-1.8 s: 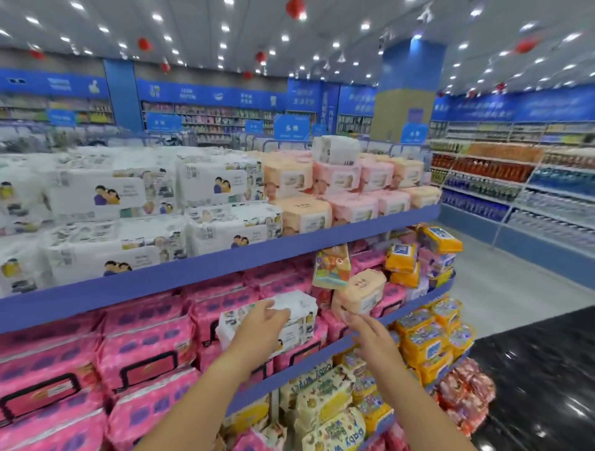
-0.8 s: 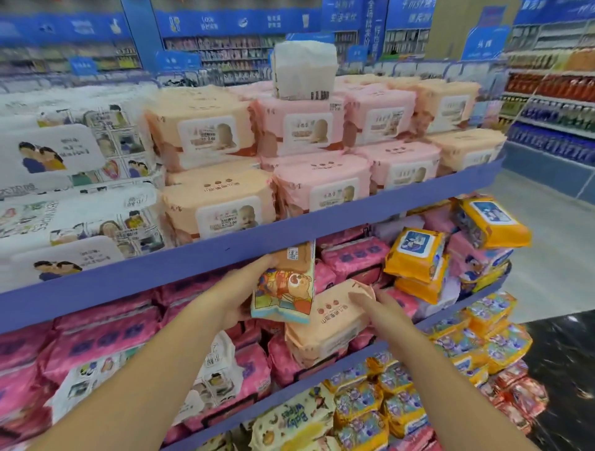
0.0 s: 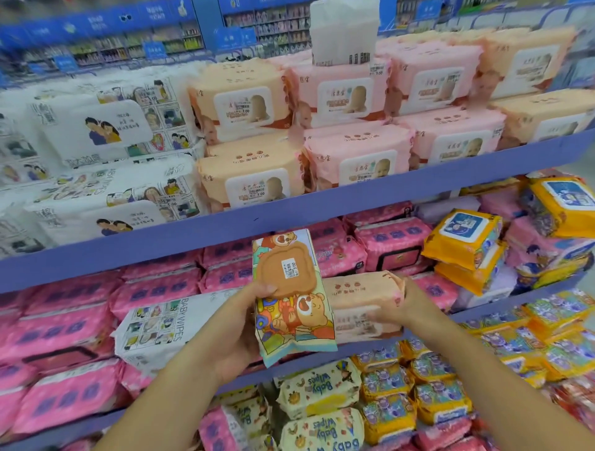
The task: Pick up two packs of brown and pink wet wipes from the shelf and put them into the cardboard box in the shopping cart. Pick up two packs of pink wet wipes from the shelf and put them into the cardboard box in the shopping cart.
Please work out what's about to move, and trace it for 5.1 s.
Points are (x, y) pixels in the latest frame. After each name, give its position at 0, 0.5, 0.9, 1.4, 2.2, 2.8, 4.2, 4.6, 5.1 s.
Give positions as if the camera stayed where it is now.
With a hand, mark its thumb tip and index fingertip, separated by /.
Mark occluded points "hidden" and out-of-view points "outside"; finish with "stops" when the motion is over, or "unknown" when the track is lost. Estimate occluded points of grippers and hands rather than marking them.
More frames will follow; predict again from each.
cartoon bear wipes pack with brown lid: (290, 293) (132, 376) outside hidden hidden hidden hidden hidden hidden
peach wipes pack with white lid: (361, 306) (325, 356) outside outside outside outside outside outside outside
left hand: (277, 290)/(292, 290) (92, 416)/(131, 373) outside unknown
right hand: (363, 318)/(369, 285) (342, 369)/(336, 341) outside unknown

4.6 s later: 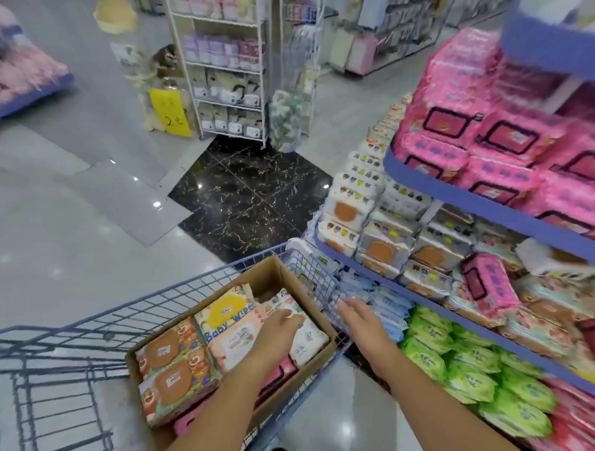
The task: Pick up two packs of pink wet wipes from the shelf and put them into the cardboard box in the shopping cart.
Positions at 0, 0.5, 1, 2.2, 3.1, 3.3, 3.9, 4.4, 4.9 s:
pink wipes pack with black-rimmed lid: (490, 284) (490, 284) (490, 284) (512, 297) (520, 291) (533, 289) (542, 246) (395, 299) (219, 446)
pink wipes pack with black-rimmed lid: outside outside outside outside outside outside outside (464, 282) (330, 331)
left hand: (300, 312)/(292, 306) (496, 298)/(463, 282) (590, 294)/(549, 282) (507, 307)/(496, 280) (514, 299)/(508, 281) (528, 290)/(519, 278) (530, 239)/(512, 242) (377, 287)/(359, 293) (206, 431)/(192, 440)
right hand: (338, 300)/(341, 297) (553, 326)/(537, 318) outside outside outside outside outside (511, 276)/(482, 281) (349, 327)/(335, 332)

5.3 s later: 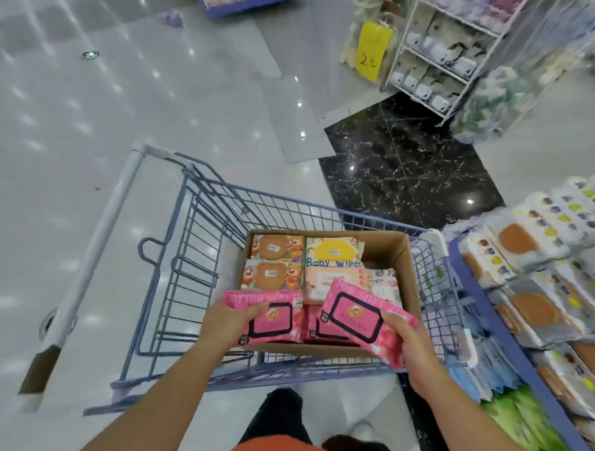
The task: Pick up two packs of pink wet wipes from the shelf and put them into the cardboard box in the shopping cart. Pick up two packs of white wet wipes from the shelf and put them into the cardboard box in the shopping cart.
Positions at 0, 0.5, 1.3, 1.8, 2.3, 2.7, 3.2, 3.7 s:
pink wipes pack with black-rimmed lid: (364, 321) (351, 323) (334, 324) (344, 326) stops
left hand: (270, 305)/(256, 304) (268, 307)/(260, 309) (260, 308)/(252, 304) (323, 288)/(310, 284) (514, 301)/(495, 293) outside unknown
right hand: (374, 314)/(372, 321) (360, 315)/(360, 315) (350, 306)/(352, 307) (395, 300)/(392, 300) outside/(572, 345) outside unknown

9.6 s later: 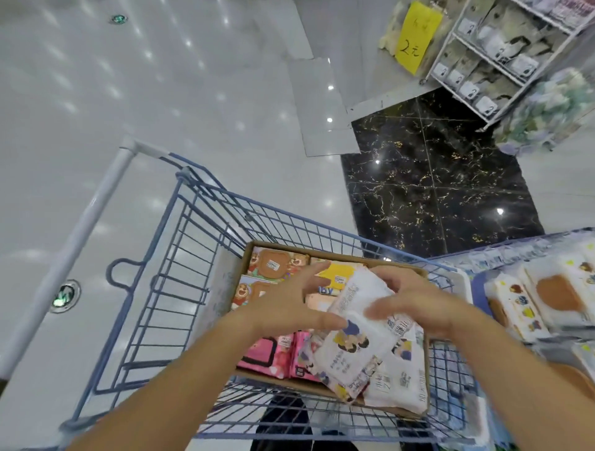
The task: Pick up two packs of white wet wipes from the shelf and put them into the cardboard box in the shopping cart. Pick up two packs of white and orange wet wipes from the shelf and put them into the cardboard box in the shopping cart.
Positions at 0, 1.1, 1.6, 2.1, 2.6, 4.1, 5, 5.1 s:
white wipes pack with family picture: (353, 333) (277, 255) stops
left hand: (343, 323)/(334, 269) (268, 251)/(271, 262) (366, 286)/(358, 287) outside unknown
right hand: (363, 317)/(349, 288) (296, 261)/(303, 264) (410, 307)/(405, 305) outside unknown

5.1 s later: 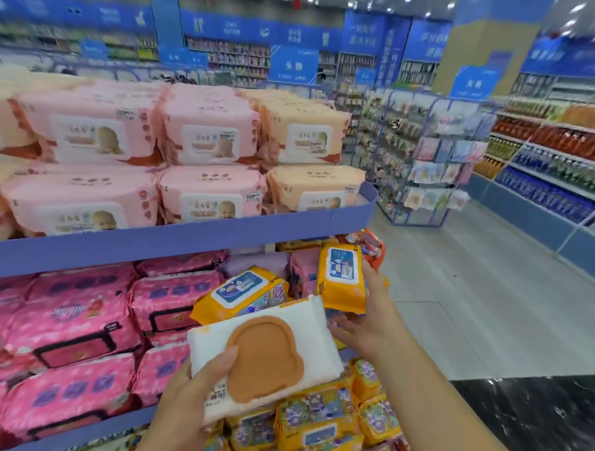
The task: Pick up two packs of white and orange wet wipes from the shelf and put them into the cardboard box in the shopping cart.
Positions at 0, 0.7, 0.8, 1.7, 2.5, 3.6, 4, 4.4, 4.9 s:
orange wipes pack with blue label: (341, 276) (343, 317) (309, 355) hidden hidden hidden hidden hidden hidden
right hand: (357, 263)/(337, 278) (357, 337)/(353, 326) (337, 382)/(327, 353) unknown

